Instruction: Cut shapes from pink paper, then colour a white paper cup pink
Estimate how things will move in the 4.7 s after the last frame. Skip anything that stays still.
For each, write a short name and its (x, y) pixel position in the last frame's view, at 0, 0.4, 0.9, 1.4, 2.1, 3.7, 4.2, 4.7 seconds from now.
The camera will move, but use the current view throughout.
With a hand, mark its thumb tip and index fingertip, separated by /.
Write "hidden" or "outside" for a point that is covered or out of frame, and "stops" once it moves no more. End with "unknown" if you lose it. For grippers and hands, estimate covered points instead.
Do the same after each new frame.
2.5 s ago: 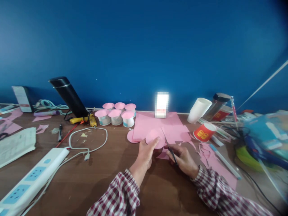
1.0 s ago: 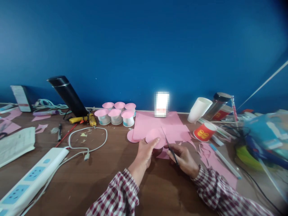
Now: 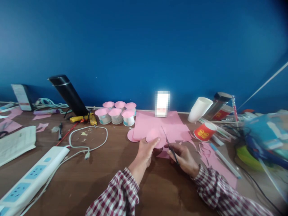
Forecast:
small rounded pink paper piece: (156, 138) (156, 138) (156, 137) (155, 137) (154, 137) (153, 134) stops
black-handled scissors: (169, 145) (169, 145) (169, 145) (169, 145) (169, 145) (163, 150) stops
left hand: (161, 137)/(160, 137) (161, 137)/(160, 137) (160, 137)/(159, 137) (160, 137)/(160, 137) (160, 136)/(159, 137) (155, 136)/(155, 137) stops

